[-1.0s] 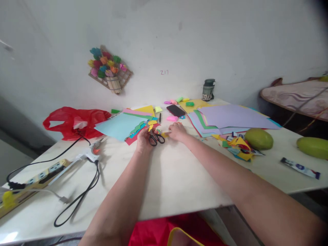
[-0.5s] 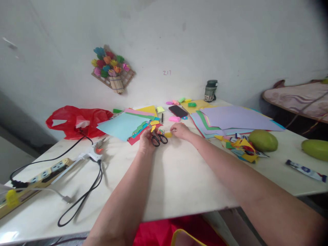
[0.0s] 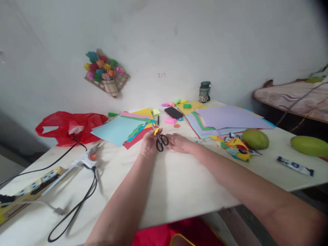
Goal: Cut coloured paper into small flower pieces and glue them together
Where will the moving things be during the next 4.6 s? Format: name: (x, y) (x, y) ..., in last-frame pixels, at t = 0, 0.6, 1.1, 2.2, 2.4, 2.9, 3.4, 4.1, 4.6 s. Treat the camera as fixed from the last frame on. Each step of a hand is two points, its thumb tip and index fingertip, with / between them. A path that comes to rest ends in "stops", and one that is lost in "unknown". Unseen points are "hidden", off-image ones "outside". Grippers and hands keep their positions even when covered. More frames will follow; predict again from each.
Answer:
black-handled scissors: (160, 139) (165, 140) (173, 132) (175, 128) (170, 128) (170, 125) (169, 131) (166, 137) (166, 137)
yellow paper scraps: (156, 131) (160, 133) (165, 128) hidden hidden hidden hidden hidden hidden
left hand: (155, 132)/(157, 130) (158, 132)/(159, 132) (164, 126)/(162, 128) (172, 126)/(170, 126) (169, 127)/(161, 122) (165, 125)/(163, 127) unknown
right hand: (166, 146)/(160, 141) (174, 146)/(169, 144) (176, 126)/(176, 131) (181, 126)/(182, 128) (187, 122)/(185, 123) (181, 125)/(179, 125) (181, 124)/(180, 127) (178, 125)/(179, 124) (178, 125)/(180, 124)

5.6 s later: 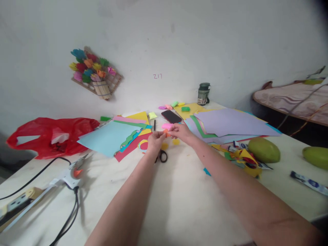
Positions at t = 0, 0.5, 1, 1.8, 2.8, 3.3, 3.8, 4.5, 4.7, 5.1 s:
black-handled scissors: (161, 154) (161, 154) (161, 154) (161, 154) (161, 154) (155, 160) (157, 160) (183, 144) (187, 145) (187, 144)
orange paper flower: (166, 133) (169, 135) (169, 135) (160, 129) (157, 127) (148, 132) (149, 137) (152, 138) stops
left hand: (166, 133)/(165, 134) (170, 134)/(167, 138) (169, 134)/(166, 139) (162, 131)/(158, 133) (160, 129)/(156, 132) (150, 133)/(148, 135) (150, 137)/(149, 141) (152, 137)/(151, 141) (154, 138)/(152, 143) (154, 139)/(152, 143)
right hand: (167, 132)/(170, 131) (173, 123)/(171, 132) (167, 129)/(172, 135) (180, 123)/(179, 130) (169, 138)/(169, 142) (158, 156)/(158, 149) (161, 156)/(158, 148) (184, 139)/(180, 135) (187, 140)/(184, 138) (186, 140)/(184, 139)

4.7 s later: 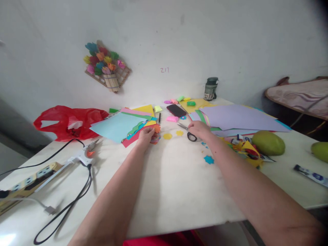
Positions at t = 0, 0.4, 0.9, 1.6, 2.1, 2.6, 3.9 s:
black-handled scissors: (189, 133) (189, 133) (189, 132) (194, 132) (198, 132) stops
orange paper flower: (157, 128) (158, 129) (157, 129) (164, 132) (166, 135) hidden (165, 136)
yellow paper flower: (179, 133) (179, 133) (179, 133) (179, 133) (179, 132) (172, 129) (169, 132)
left hand: (158, 127)/(156, 132) (158, 128)/(156, 132) (158, 128)/(156, 132) (162, 130)/(161, 135) (162, 133)/(162, 133) (167, 132)/(168, 133) (167, 129)/(164, 133)
right hand: (190, 131)/(188, 130) (190, 132)/(187, 131) (190, 129)/(185, 130) (179, 132)/(178, 130) (178, 131)/(179, 131) (171, 131)/(169, 127) (168, 130)/(172, 132)

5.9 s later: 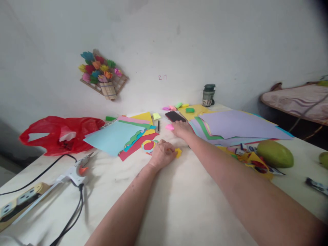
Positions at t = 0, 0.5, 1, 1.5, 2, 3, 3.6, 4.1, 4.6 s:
yellow paper flower: (178, 152) (172, 145) (169, 144) (167, 142) hidden hidden hidden hidden hidden
pink clay packet: (170, 127) (167, 127) (169, 129) (169, 132) (164, 135) (163, 136) (161, 140) stops
left hand: (174, 153)/(174, 154) (174, 145)/(168, 146) (171, 143)/(166, 136) (166, 144)/(167, 139) (154, 134)/(161, 140) unknown
right hand: (172, 130)/(173, 126) (171, 131)/(170, 125) (171, 132)/(170, 126) (170, 136)/(171, 128) (164, 139)/(164, 127) (162, 142)/(162, 130) (166, 137)/(165, 134) (164, 139)/(164, 137) (163, 139)/(163, 136)

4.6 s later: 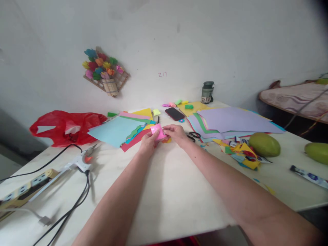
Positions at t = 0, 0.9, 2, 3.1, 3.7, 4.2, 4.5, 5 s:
right hand: (162, 131)/(162, 129) (163, 133)/(162, 131) (162, 133)/(163, 132) (167, 133)/(167, 133) (171, 132)/(169, 130) (172, 133)/(170, 131) (170, 130)/(167, 128) (164, 129)/(160, 126)

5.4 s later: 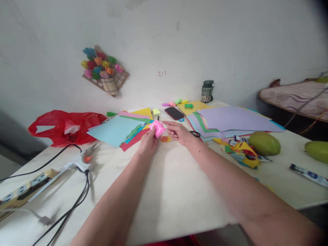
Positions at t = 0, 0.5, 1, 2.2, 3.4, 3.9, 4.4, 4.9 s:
pink clay packet: (158, 128) (157, 129) (161, 130) hidden (185, 125) stops
left hand: (155, 125)/(158, 128) (155, 126)/(158, 128) (159, 126)/(160, 135) (159, 133)/(161, 133) stops
right hand: (166, 127)/(161, 123) (163, 127)/(160, 125) (163, 126)/(166, 129) (172, 126)/(170, 126) (171, 127)/(172, 129) (168, 130)/(172, 131) (171, 125)/(173, 131) (173, 125)/(173, 130)

